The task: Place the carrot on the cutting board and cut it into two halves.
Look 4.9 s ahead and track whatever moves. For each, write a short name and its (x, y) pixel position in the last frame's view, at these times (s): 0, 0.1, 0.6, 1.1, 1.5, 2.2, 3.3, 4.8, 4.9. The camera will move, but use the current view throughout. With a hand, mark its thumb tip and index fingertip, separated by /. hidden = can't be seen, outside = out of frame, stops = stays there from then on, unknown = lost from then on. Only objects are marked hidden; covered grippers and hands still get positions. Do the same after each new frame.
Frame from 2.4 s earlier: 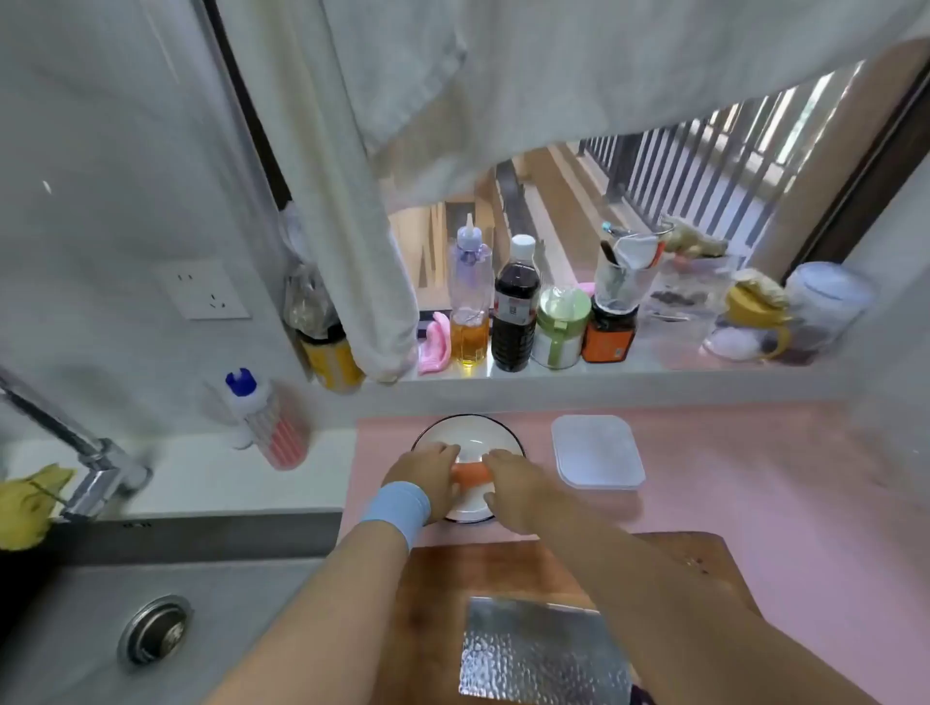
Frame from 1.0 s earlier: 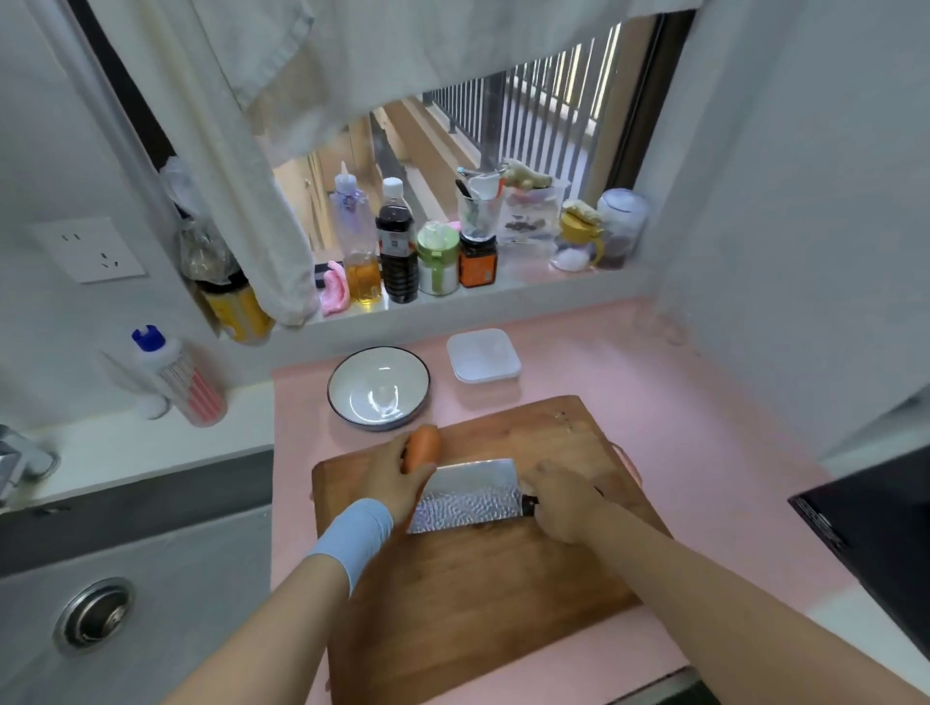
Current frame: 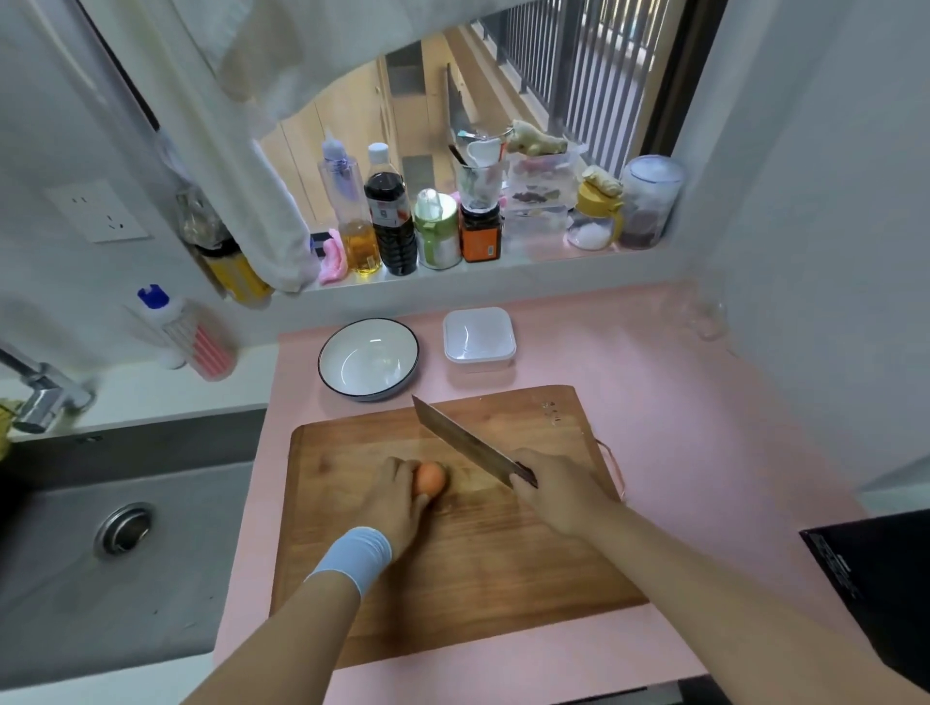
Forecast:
orange carrot: (427, 480) (423, 478) (415, 462) (419, 452) (420, 455) (412, 458) (396, 449) (349, 502) (352, 499)
steel cleaver with dark handle: (474, 448) (466, 448) (440, 457) (429, 448) (433, 450) (438, 449) (432, 452) (423, 452) (424, 449)
left hand: (424, 495)/(416, 464) (426, 499)/(418, 469) (432, 488)/(428, 474) (428, 483)/(425, 471) (429, 481)/(427, 468) (429, 483)/(428, 468) (425, 481)/(424, 463) (397, 516)/(390, 486) (398, 514)/(389, 486)
right hand: (514, 477)/(515, 481) (508, 479)/(512, 485) (470, 482)/(457, 472) (468, 473)/(465, 480) (471, 476)/(468, 481) (469, 471)/(468, 488) (465, 482)/(457, 486) (460, 481)/(458, 503) (460, 480)/(457, 500)

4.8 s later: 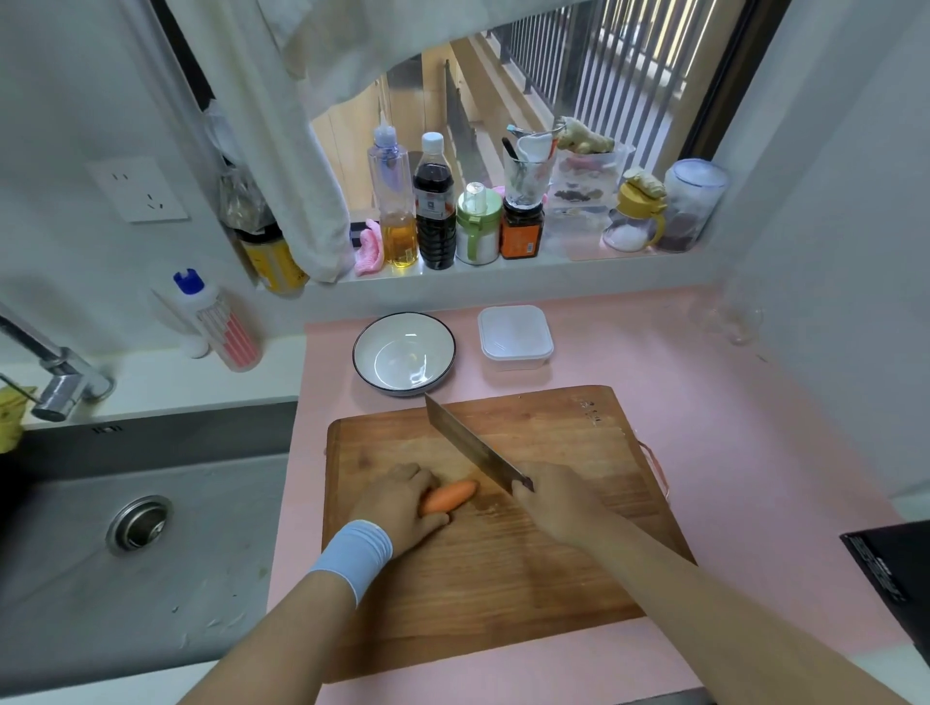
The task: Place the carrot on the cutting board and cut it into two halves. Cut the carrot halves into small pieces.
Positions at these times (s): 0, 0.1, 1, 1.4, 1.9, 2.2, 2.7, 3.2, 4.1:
orange carrot: (443, 499) (444, 498) (456, 477) (454, 473) (456, 474) (396, 505) stops
steel cleaver with dark handle: (477, 449) (478, 446) (471, 454) (468, 453) (495, 421) (526, 414) (529, 436) stops
small carrot stem end: hidden hidden (489, 453) (489, 453) (489, 453) (489, 453) (489, 453) (479, 455) (383, 431)
left hand: (448, 514)/(437, 484) (449, 512)/(436, 483) (459, 479)/(459, 475) (457, 476)/(459, 473) (463, 472)/(457, 454) (472, 469)/(465, 454) (473, 458)/(474, 457) (436, 438)/(438, 447) (353, 440)/(352, 440)
right hand: (517, 480)/(520, 501) (517, 478)/(519, 499) (503, 485)/(492, 493) (500, 480)/(495, 502) (528, 451)/(533, 479) (561, 452)/(552, 427) (572, 483)/(549, 445) (490, 465)/(468, 441) (393, 441)/(390, 426)

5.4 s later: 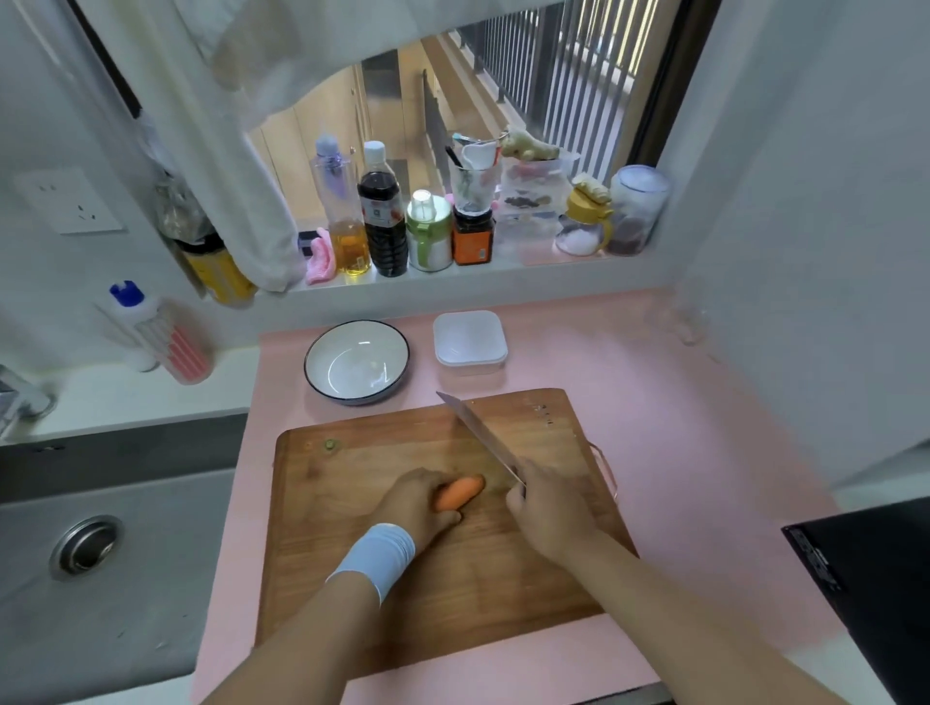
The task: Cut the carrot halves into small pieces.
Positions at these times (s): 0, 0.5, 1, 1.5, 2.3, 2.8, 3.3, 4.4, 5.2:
orange carrot: (455, 494) (460, 494) (447, 495) (451, 494) (450, 491) (448, 488) (448, 488) (434, 497) (432, 497)
steel cleaver with dark handle: (487, 439) (479, 441) (452, 456) (452, 459) (449, 456) (445, 451) (444, 453) (443, 451) (422, 471)
left hand: (460, 516)/(457, 474) (453, 514)/(448, 488) (452, 504)/(445, 488) (452, 502)/(444, 488) (448, 493)/(438, 486) (443, 493)/(433, 486) (443, 486)/(434, 480) (419, 526)/(415, 493) (423, 517)/(411, 503)
right hand: (518, 484)/(514, 479) (511, 469)/(495, 471) (485, 486)/(471, 493) (480, 492)/(474, 492) (479, 487)/(468, 480) (475, 486)/(467, 486) (472, 491)/(468, 495) (471, 484)/(465, 499) (452, 503)/(454, 521)

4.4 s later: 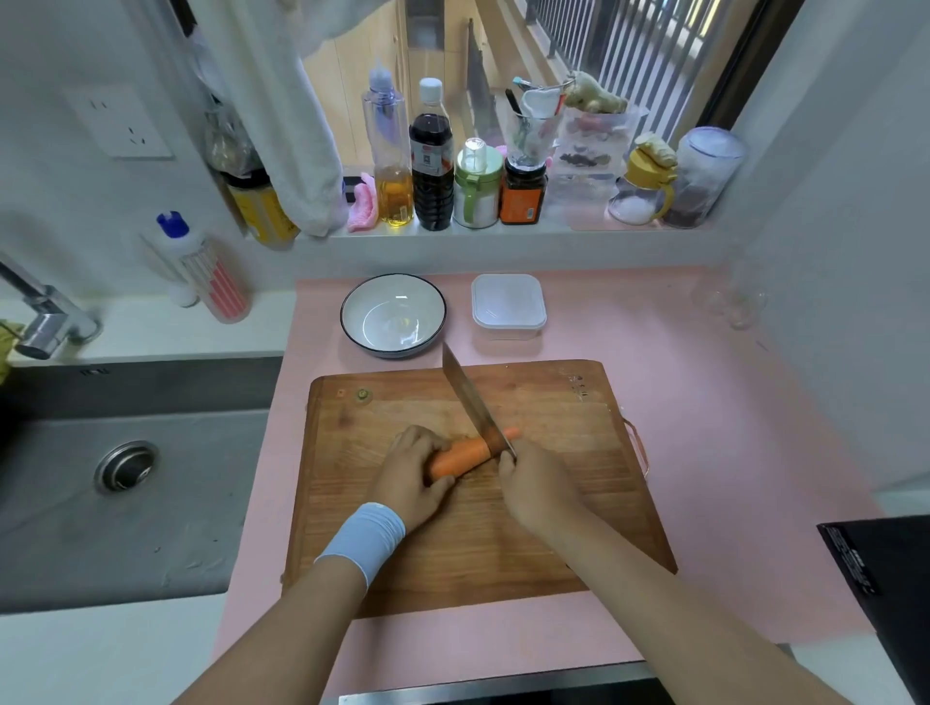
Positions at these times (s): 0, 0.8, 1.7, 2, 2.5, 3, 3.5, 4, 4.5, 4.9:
orange carrot: (465, 456) (463, 455) (457, 452) (465, 450) (472, 449) (484, 444) stops
steel cleaver with dark handle: (480, 411) (459, 428) (451, 423) (448, 428) (453, 435) (430, 445) (419, 448) (399, 450) (407, 451) (413, 450)
thick carrot chunk: hidden hidden hidden (438, 458) (434, 465) (413, 472) (418, 467) (420, 467) stops
left hand: (448, 482)/(447, 450) (453, 475)/(442, 460) (447, 469)/(436, 453) (445, 468)/(434, 452) (442, 478)/(431, 455) (413, 494)/(413, 454) (423, 482)/(423, 481) (420, 473)/(423, 469) (420, 475)/(423, 471) (419, 475)/(420, 476)
right hand: (506, 447)/(498, 461) (487, 463)/(487, 481) (484, 470)/(485, 464) (473, 475)/(473, 490) (475, 471)/(475, 489) (463, 486)/(465, 503) (456, 486)/(439, 484) (444, 482)/(430, 457) (447, 476)/(436, 469) (454, 479)/(444, 480)

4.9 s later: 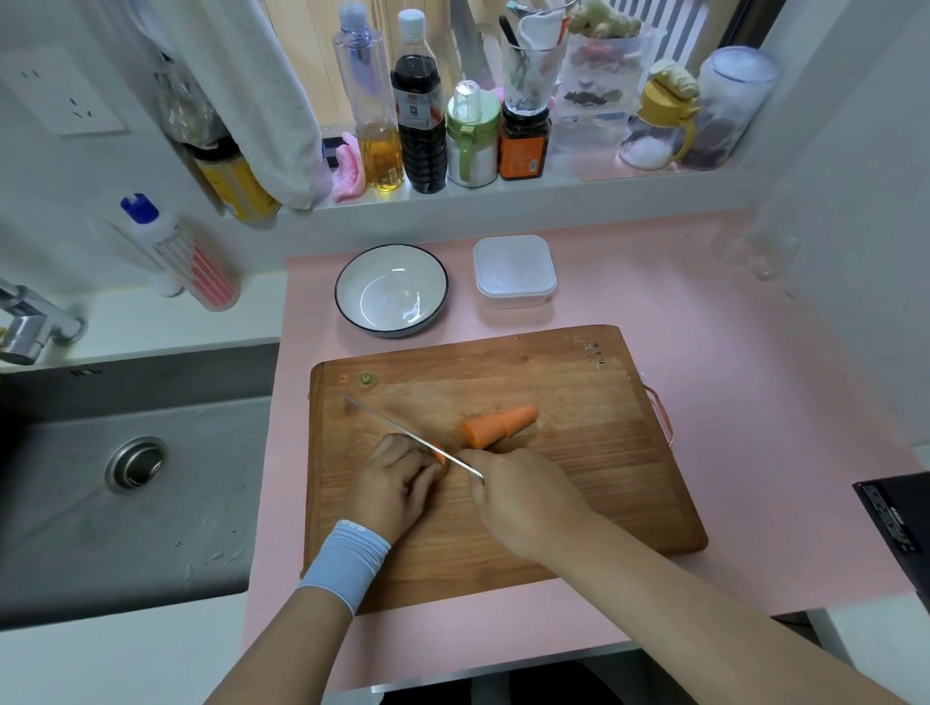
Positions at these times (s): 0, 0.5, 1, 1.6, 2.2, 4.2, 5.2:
right hand: (470, 470)/(459, 470) (477, 461)/(482, 483) (483, 458)/(482, 464) (471, 469)/(472, 478) (468, 473)/(457, 476) (478, 471)/(486, 470) (461, 479)/(470, 479)

